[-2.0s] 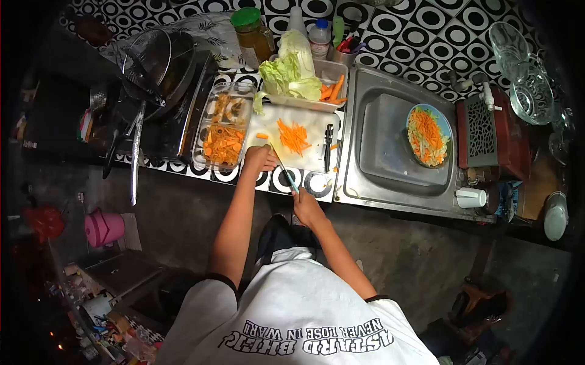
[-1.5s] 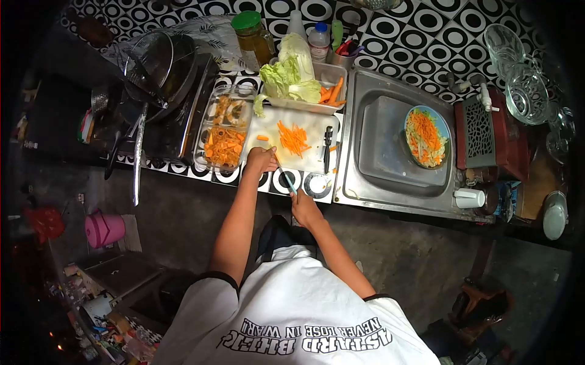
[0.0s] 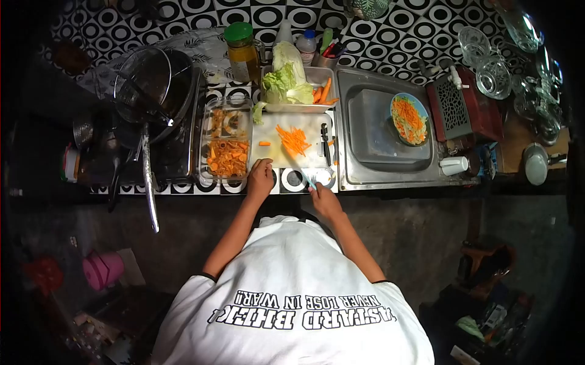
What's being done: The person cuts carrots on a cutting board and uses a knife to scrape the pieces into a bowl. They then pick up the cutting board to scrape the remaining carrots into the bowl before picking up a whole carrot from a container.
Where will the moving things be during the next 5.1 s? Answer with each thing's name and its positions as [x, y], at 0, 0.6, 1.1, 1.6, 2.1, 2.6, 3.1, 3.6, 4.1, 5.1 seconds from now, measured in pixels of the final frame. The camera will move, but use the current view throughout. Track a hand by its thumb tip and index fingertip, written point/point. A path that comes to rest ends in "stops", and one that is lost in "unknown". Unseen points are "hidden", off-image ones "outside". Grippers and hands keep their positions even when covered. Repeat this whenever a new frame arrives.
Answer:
knife with light blue handle: [301, 172] [309, 161] [328, 160] [329, 157] [324, 156] [321, 159] [315, 171] [302, 174] [287, 170] [283, 172]
short carrot piece: [264, 143] hidden hidden [280, 151] [281, 149] [281, 157] [281, 157] [280, 156] [276, 157] [272, 158]
left hand: [269, 167]/[271, 161] [277, 147]/[288, 133] [266, 151]/[269, 138] [282, 156]/[278, 141] [282, 159]/[282, 148] [282, 158]/[279, 155] [284, 158]/[276, 150] [281, 164]/[277, 149] [278, 164]/[274, 152] [270, 166]/[273, 154]
right hand: [309, 188]/[315, 192] [326, 182]/[333, 183] [342, 182]/[345, 184] [349, 177]/[344, 182] [345, 176]/[340, 181] [340, 181]/[339, 182] [330, 192]/[328, 194] [316, 196]/[315, 196] [301, 192]/[300, 195] [298, 204]/[296, 180]

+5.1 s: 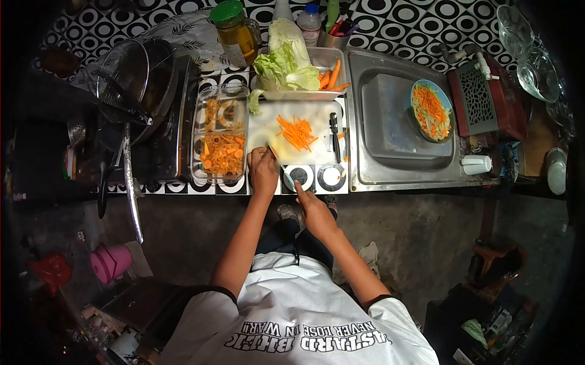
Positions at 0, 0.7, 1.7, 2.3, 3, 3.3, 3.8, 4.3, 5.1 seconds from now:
knife with light blue handle: [284, 171] [284, 172] [285, 169] [279, 160] [282, 160] [287, 162] [301, 168] [323, 165] [323, 159]
short carrot piece: [272, 154] [274, 153] [273, 152] [273, 152] [272, 156] [276, 156] [282, 155] [288, 155] [289, 158]
left hand: [270, 163]/[273, 149] [272, 161]/[270, 148] [271, 161]/[269, 147] [272, 161]/[270, 148] [273, 160]/[267, 147] [276, 170]/[281, 152] [281, 169]/[291, 158] [284, 167]/[276, 156] [291, 160]/[285, 151]
right hand: [301, 208]/[298, 181] [304, 206]/[298, 180] [299, 202]/[298, 178] [298, 191]/[293, 171] [301, 191]/[297, 173] [306, 187]/[302, 169] [321, 183]/[313, 170] [352, 177]/[342, 167] [346, 177]/[338, 164]

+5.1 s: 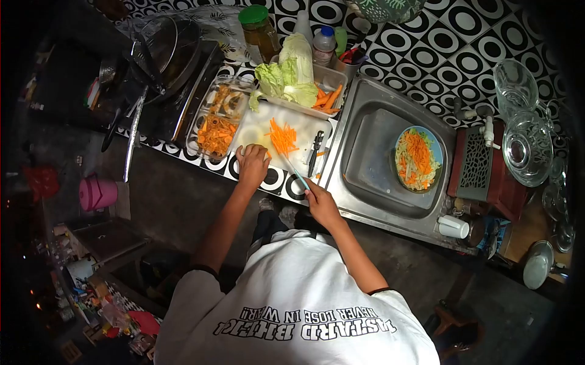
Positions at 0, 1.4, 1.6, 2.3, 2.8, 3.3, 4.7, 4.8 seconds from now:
knife with light blue handle: [293, 169] [273, 165] [273, 165] [272, 164] [272, 158] [268, 148] [274, 164] [274, 164]
left hand: [269, 160]/[266, 151] [261, 169]/[266, 159] stops
right hand: [307, 191]/[306, 178] [284, 190]/[284, 178] [285, 190]/[284, 179] [286, 189]/[285, 177] [284, 182]/[284, 171] [281, 175]/[281, 162] [290, 187]/[289, 175] [289, 187]/[289, 175]

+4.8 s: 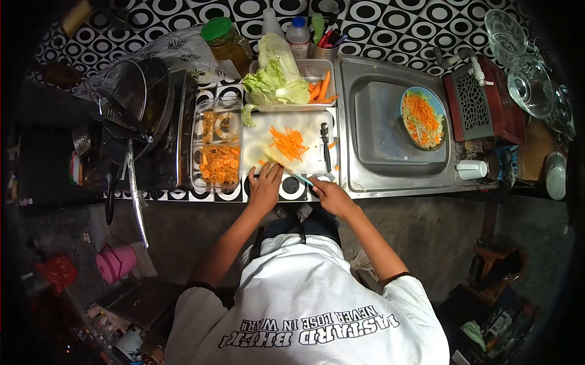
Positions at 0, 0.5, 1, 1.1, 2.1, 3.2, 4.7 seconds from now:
left hand: [277, 182]/[281, 168] [277, 183]/[281, 167] [278, 183]/[281, 167] [278, 182]/[281, 167] [266, 166]/[268, 163] [291, 186]/[297, 165] [267, 174]/[264, 170]
right hand: [315, 189]/[309, 178] [313, 187]/[307, 176] [312, 182]/[305, 172] [312, 183]/[305, 172] [314, 185]/[305, 170] [324, 176]/[314, 163] [319, 200]/[317, 189]

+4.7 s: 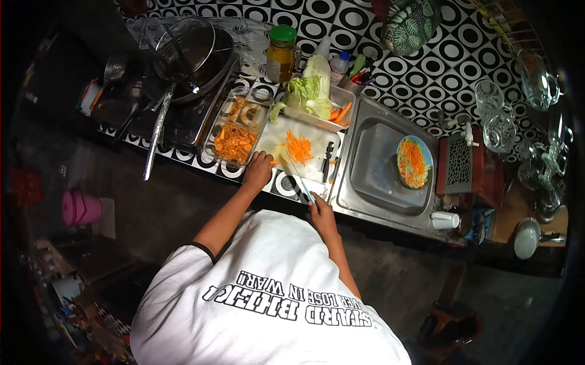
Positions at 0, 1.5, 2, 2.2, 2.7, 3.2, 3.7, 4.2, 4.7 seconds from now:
knife with light blue handle: [299, 177] [283, 177] stops
left hand: [272, 166]/[271, 162] [272, 176]/[276, 162] [270, 179]/[275, 166] [270, 179]/[275, 167] [269, 179]/[275, 166] [270, 180]/[275, 166] [273, 165]/[270, 161] [279, 153]/[276, 161] [279, 154]/[276, 161]
right hand: [311, 201]/[311, 191] [290, 203]/[291, 196] [288, 199]/[292, 190] [286, 199]/[290, 189] [284, 201]/[288, 190] [283, 199]/[286, 201] stops

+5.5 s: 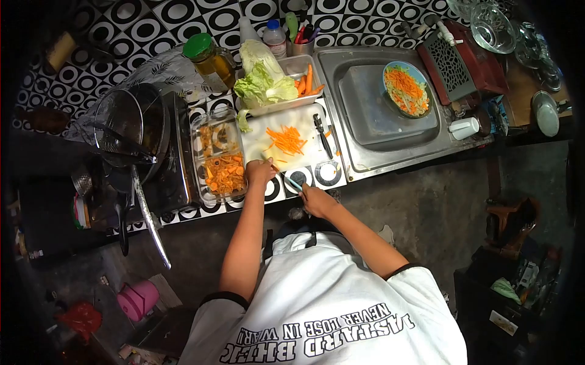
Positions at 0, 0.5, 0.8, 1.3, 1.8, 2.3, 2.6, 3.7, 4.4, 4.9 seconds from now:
knife with light blue handle: [284, 176] [281, 174] [287, 170] [298, 167] [309, 169] [327, 160] [323, 167] [304, 167] [301, 171] [297, 172]
left hand: [272, 156]/[273, 165] [265, 159]/[268, 164] [280, 171]/[270, 164] [276, 170]/[277, 156] [287, 175]/[290, 161] [295, 166]/[278, 164] [292, 166]/[280, 163] [280, 168]/[271, 159] [282, 172]/[275, 163] [282, 175]/[275, 163]
right hand: [300, 195]/[306, 194] [303, 197]/[307, 190] [309, 185]/[314, 182] [321, 176]/[322, 170] [329, 176]/[326, 170] [353, 174]/[350, 173] [349, 181]/[347, 179] [330, 181]/[323, 173] [327, 188]/[318, 174] [325, 193]/[315, 178]

